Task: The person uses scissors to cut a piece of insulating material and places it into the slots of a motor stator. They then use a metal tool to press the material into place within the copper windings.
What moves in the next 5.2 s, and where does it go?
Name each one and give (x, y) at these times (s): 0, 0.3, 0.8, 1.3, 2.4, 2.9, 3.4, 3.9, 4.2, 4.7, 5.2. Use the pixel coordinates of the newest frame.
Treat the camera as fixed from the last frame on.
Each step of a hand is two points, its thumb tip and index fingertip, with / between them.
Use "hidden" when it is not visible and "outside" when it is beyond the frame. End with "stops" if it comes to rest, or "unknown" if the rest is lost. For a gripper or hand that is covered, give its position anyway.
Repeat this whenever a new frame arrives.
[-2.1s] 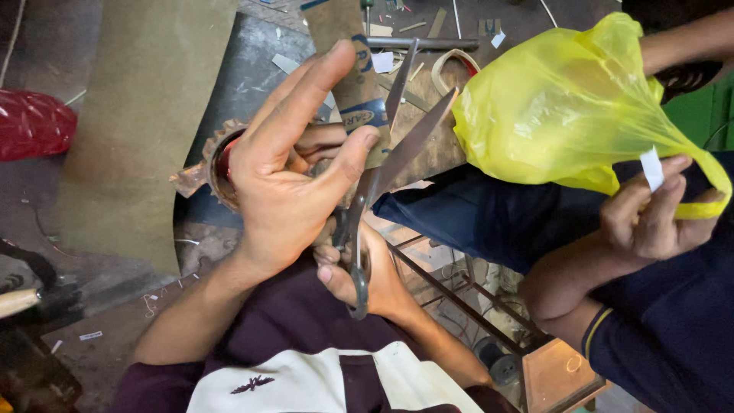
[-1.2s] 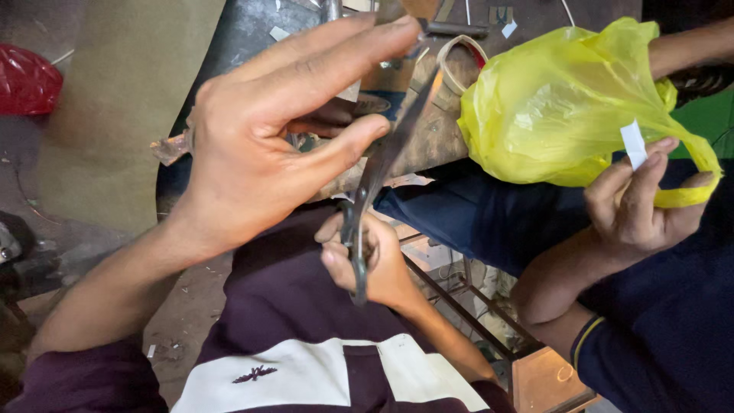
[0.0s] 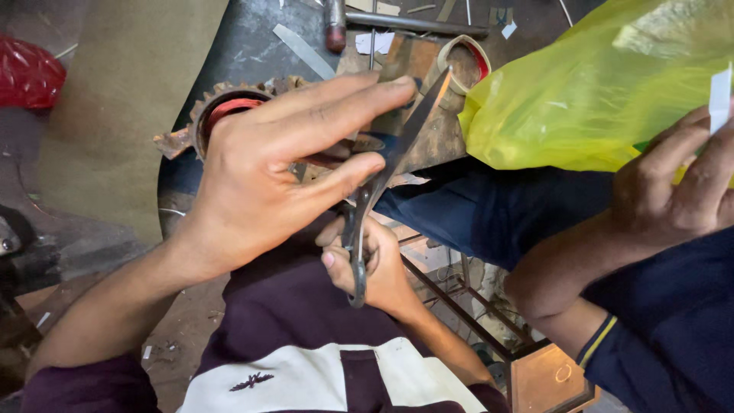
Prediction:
dark steel scissors: (370, 193) (367, 194) (383, 192) (412, 142) (459, 179) stops
insulation strip with blue print: (390, 109) (390, 113) (389, 133) (330, 185) (270, 114) (220, 120) (239, 116) (235, 113) (223, 127) (169, 132) (184, 130)
motor stator with copper windings: (229, 124) (229, 124) (229, 124) (229, 124) (195, 130) (145, 144) (135, 144) (139, 138) (143, 140) (121, 162) (149, 172)
left hand: (376, 162)/(397, 86) (366, 176)/(390, 104) (353, 193)/(398, 123) (303, 181)/(286, 129) (320, 206)/(302, 197) (295, 208)/(283, 222) (291, 204)/(278, 219) (292, 197)/(277, 215) (288, 194)/(288, 210) (278, 200)/(250, 213) (257, 174)/(235, 156)
right hand: (326, 257)/(328, 243) (323, 258)/(324, 245) (339, 252)/(342, 241) (402, 184)/(420, 157) (318, 121)/(317, 106) (279, 120)/(274, 106) (289, 109)/(283, 97) (290, 114)/(282, 101) (286, 123)/(277, 110) (234, 130)/(213, 105) (237, 112)/(221, 106)

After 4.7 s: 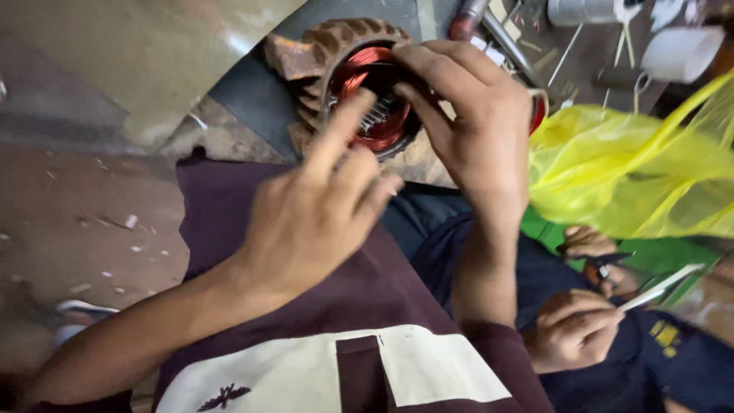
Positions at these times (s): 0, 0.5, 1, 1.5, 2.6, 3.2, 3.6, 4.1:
insulation strip with blue print: (392, 71) (370, 65) (348, 66) (366, 71) hidden hidden hidden hidden
motor stator with copper windings: (361, 89) (346, 90) (339, 87) (335, 79) (343, 70) (345, 75) (376, 97) (395, 94)
left hand: (396, 185)/(355, 184) (359, 137)/(357, 108) (357, 155)/(354, 172) (355, 131)/(349, 102) (353, 100)/(345, 99) (392, 97)/(377, 101) (351, 86)/(358, 58) (321, 129)/(323, 102)
right hand: (402, 90)/(409, 54) (400, 67)/(400, 54) (385, 67)/(370, 51) (405, 63)/(379, 43) (423, 67)/(411, 50) (418, 114)/(421, 92) (447, 115)/(444, 91) (441, 96)/(435, 74)

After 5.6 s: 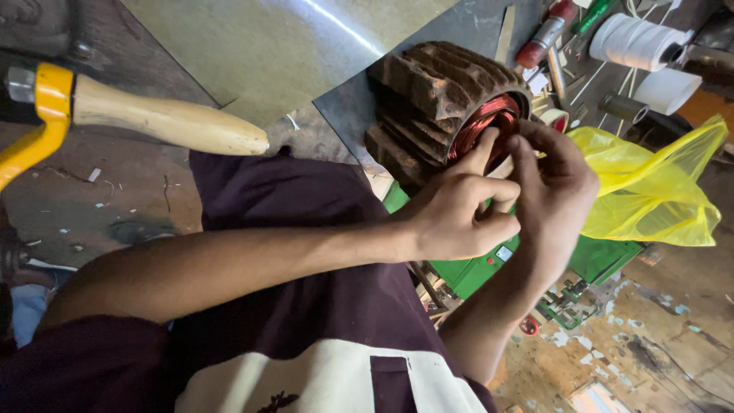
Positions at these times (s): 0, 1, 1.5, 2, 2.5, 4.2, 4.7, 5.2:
insulation strip with blue print: hidden (557, 92) (519, 113) (461, 143) (433, 170) hidden hidden hidden
motor stator with copper windings: (450, 115) (465, 100) (457, 112) (453, 119) (422, 123) (452, 144) (455, 145) (479, 150)
left hand: (509, 225)/(487, 216) (539, 211)/(519, 189) (519, 201)/(503, 200) (481, 227)/(456, 237) (469, 199)/(434, 257) unknown
right hand: (514, 136)/(523, 118) (580, 119)/(584, 120) (540, 147)/(538, 140) (470, 218)/(471, 193) (497, 158)/(500, 139) (482, 158)/(489, 141) (486, 159)/(505, 150) (509, 139)/(530, 133)

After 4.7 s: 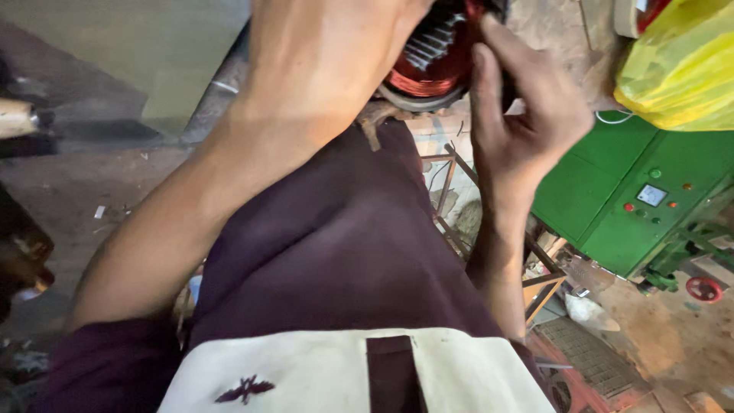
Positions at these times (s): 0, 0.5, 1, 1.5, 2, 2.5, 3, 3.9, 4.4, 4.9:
insulation strip with blue print: hidden hidden outside (523, 43) (465, 90) (486, 236) (511, 222) (580, 182) (414, 173) outside
motor stator with copper windings: (430, 46) (435, 37) outside stops
yellow plastic bag: (679, 67) (679, 67) (679, 67) (679, 67) (679, 67) (707, 31) outside outside stops
right hand: (480, 50)/(496, 24) (493, 4)/outside outside (578, 39)/(586, 16) (491, 96)/(480, 72) outside outside outside outside outside

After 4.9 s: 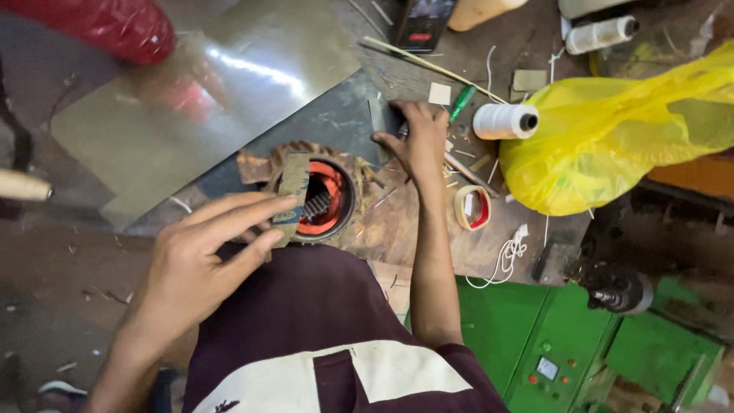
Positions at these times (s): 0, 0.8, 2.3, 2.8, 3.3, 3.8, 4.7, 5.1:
insulation strip with blue print: (291, 197) (338, 174) hidden (405, 270) (456, 355) (426, 381) (456, 342) (465, 327)
plain narrow insulation offcut: (378, 124) (380, 100) hidden hidden hidden hidden hidden hidden
metal workbench drawer: hidden hidden hidden hidden (479, 277) (477, 295) (489, 313) (489, 313)
left hand: (276, 240)/(284, 199) (325, 209)/(337, 174) (309, 216)/(325, 197) (393, 285)/(412, 271) (450, 377)/(458, 357) (428, 402)/(430, 380) (451, 351)/(455, 333) (466, 331)/(472, 325)
right hand: (376, 139)/(394, 105) (381, 111)/(390, 104) (395, 307)/(403, 303) (467, 260)/(464, 253) (500, 240)/(491, 230) (458, 305)/(447, 296) (457, 235)/(462, 223) (466, 243)/(474, 230)

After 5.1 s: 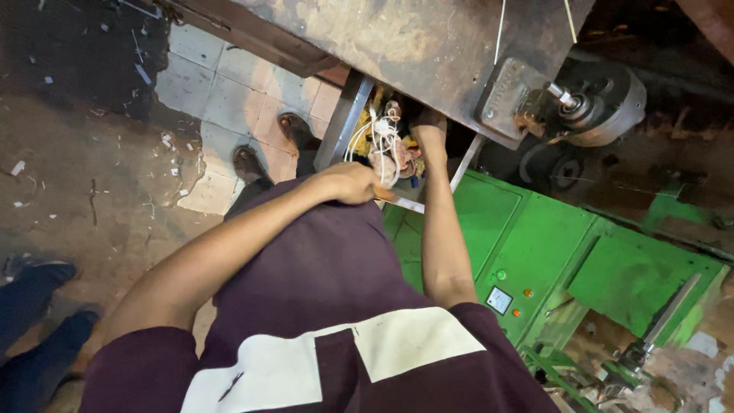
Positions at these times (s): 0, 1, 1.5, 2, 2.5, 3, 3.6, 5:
insulation strip with blue print: (382, 193) (346, 134) (264, 78) (156, 18) outside outside outside outside
metal workbench drawer: (399, 147) (399, 147) (367, 91) (365, 114) stops
large brass-handled shears: hidden (539, 183) (397, 67) outside (325, 34) (320, 47) (333, 74) (239, 119)
left hand: (381, 196)/(393, 193) (332, 141)/(335, 136) (276, 94)/(245, 49) (184, 45)/outside outside outside (289, 36)/outside (97, 183)/outside
right hand: (401, 83)/(417, 73) (493, 190)/(497, 170) (390, 123)/(378, 124) (393, 50)/outside (349, 112)/(324, 101) (378, 123)/(297, 82) (366, 158)/(321, 104) (226, 214)/(226, 154)

